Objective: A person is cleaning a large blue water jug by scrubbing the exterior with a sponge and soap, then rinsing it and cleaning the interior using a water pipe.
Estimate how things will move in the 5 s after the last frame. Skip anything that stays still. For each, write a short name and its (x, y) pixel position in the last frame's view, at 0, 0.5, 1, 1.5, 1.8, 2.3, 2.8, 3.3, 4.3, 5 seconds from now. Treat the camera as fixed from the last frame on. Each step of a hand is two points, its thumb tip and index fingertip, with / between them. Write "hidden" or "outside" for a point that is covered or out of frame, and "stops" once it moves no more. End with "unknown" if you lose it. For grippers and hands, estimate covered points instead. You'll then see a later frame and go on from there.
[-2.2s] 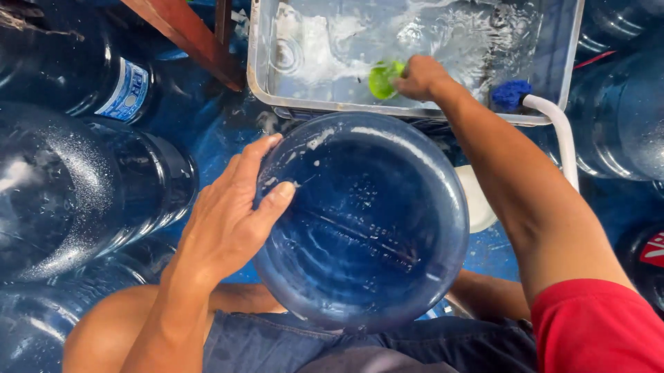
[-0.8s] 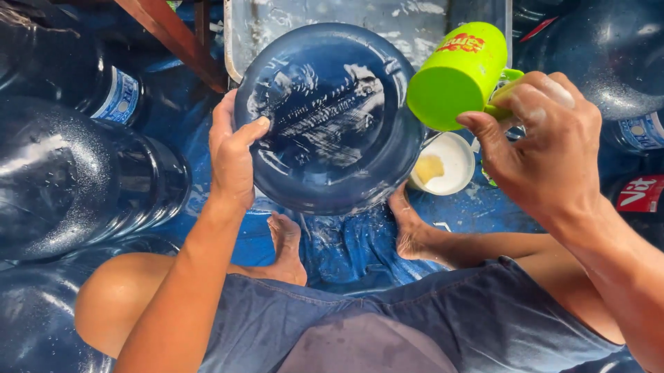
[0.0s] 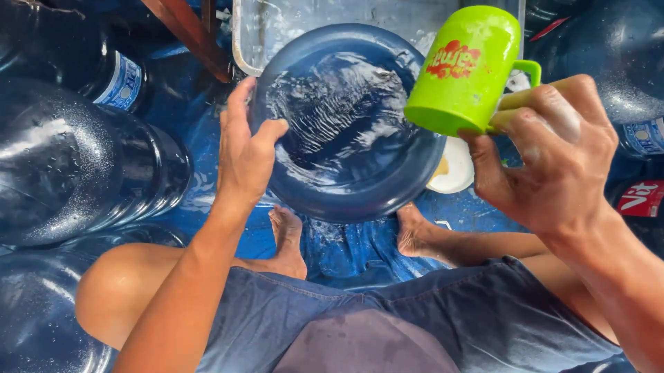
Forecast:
large blue water jug: (348, 122) (393, 145) (419, 153) (425, 151) (343, 149) (328, 105) (332, 96) (341, 109) (326, 92) (323, 80)
green plastic mug: (464, 70) (497, 32) (501, 26) outside (448, 14) (398, 8) (356, 51) outside (363, 75) outside
left hand: (279, 122)/(254, 80) (300, 142)/(300, 98) (301, 159)/(327, 178) (259, 138)/(289, 144) (169, 161)/(182, 145) (331, 87)/(312, 76) (361, 68)/(338, 62) (368, 61)/(350, 46) (361, 89)/(370, 59) (361, 40)/(337, 35)
right hand: (479, 124)/(495, 132) (516, 48)/(531, 69) (511, 64)/(517, 76) (567, 8)/outside (465, 40)/(452, 49) (409, 25)/(415, 24) (369, 46)/(371, 55) outside (382, 70)/(385, 75) outside

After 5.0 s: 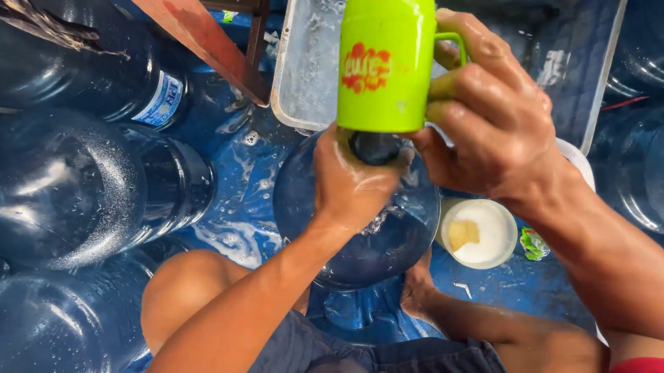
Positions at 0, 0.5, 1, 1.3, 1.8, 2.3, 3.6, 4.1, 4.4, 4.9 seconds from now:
large blue water jug: (358, 212) (363, 211) (349, 205) (345, 205) (361, 221) (390, 257) outside stops
green plastic mug: (386, 64) (452, 35) (404, 95) (420, 64) (421, 88) (381, 147) stops
white pipe brush with blue head: (583, 169) (583, 169) (583, 169) (583, 169) (583, 169) (583, 169) hidden hidden outside outside
left hand: (410, 151)/(384, 140) (394, 163)/(396, 147) (388, 149)/(389, 130) (390, 145)/(389, 126) (395, 156)/(398, 140) (418, 272)/(429, 272) (279, 280)/(294, 236) outside/(564, 303) outside (449, 342)/(491, 267)
right hand: (414, 126)/(435, 112) (449, 58)/(474, 55) (419, 101)/(427, 109) (446, 53)/(476, 92) (438, 103)/(470, 104) unknown

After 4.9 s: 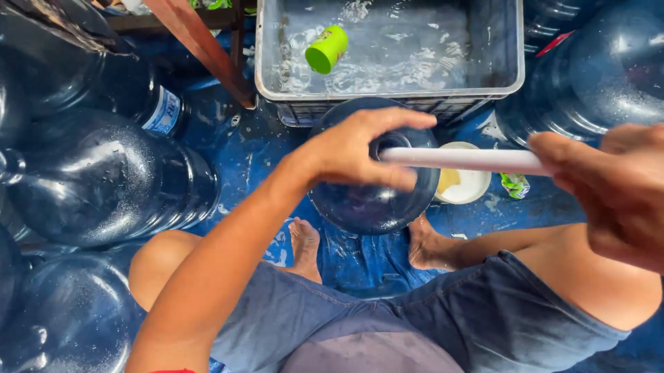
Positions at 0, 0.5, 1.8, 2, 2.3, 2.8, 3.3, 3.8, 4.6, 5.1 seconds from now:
large blue water jug: (373, 171) (373, 169) (398, 192) (404, 192) (401, 190) (401, 191) (396, 187) (401, 188) (403, 195) (399, 187)
white pipe brush with blue head: (467, 159) (426, 140) (486, 192) (513, 187) (495, 181) (506, 179) (488, 181) (498, 174) (507, 176) (491, 178)
left hand: (414, 175)/(436, 120) (420, 186)/(438, 130) (449, 219)/(482, 169) (456, 219)/(478, 204) (467, 211)/(467, 183) (450, 210)/(461, 198) (447, 210)/(461, 191) (447, 202)/(461, 184) (463, 209)/(470, 180) (471, 201)/(464, 185)
right hand: (570, 175)/(540, 153) (531, 132)/(489, 96) (498, 212)/(560, 221) (558, 188)/(566, 206) (517, 195)/(548, 214) (538, 183)/(550, 188) (526, 187)/(543, 190) (555, 198)/(562, 187) (565, 196)/(567, 189) (532, 182)/(558, 226)

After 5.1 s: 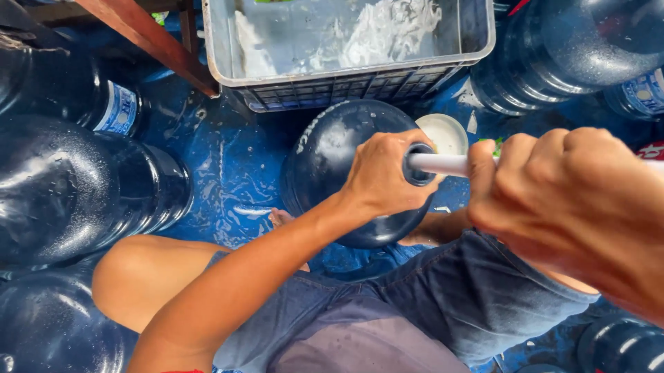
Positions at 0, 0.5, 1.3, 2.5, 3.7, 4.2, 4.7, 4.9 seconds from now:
large blue water jug: (359, 174) (356, 171) (357, 170) (350, 167) (346, 164) (351, 171) (347, 160) (352, 165)
white pipe brush with blue head: (441, 164) (436, 152) (458, 139) (442, 152) hidden hidden (512, 147) (506, 154)
left hand: (440, 178)/(432, 162) (432, 172)/(437, 156) (449, 172)/(442, 151) (433, 166)/(437, 147) (426, 166)/(425, 145) (451, 188)/(447, 166) (415, 162)/(408, 145) (439, 166)/(427, 155)
right hand: (497, 155)/(526, 200) (496, 148)/(522, 156) (513, 151)/(520, 154) (495, 139)/(524, 143) unknown

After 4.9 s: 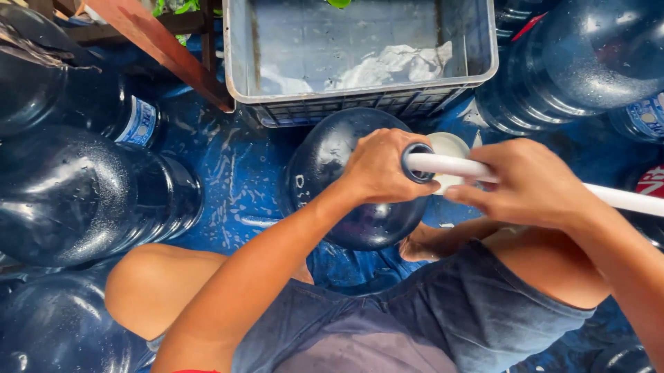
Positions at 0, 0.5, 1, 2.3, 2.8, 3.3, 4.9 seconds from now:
large blue water jug: (356, 179) (358, 178) (354, 161) (341, 218) (370, 213) (351, 226) (371, 102)
white pipe brush with blue head: (488, 172) (522, 151) (631, 21) (551, 134) stops
left hand: (438, 183)/(427, 173) (433, 195)/(440, 178) (403, 144)/(405, 126) (338, 267)/(311, 267) (395, 244)/(377, 241) (390, 240)/(376, 229) unknown
right hand: (452, 195)/(492, 195) (492, 188)/(531, 198) (575, 77)/(594, 112) (510, 40)/(533, 18) (513, 43)/(532, 22) (503, 40)/(523, 13) (459, 1)/(455, 25)

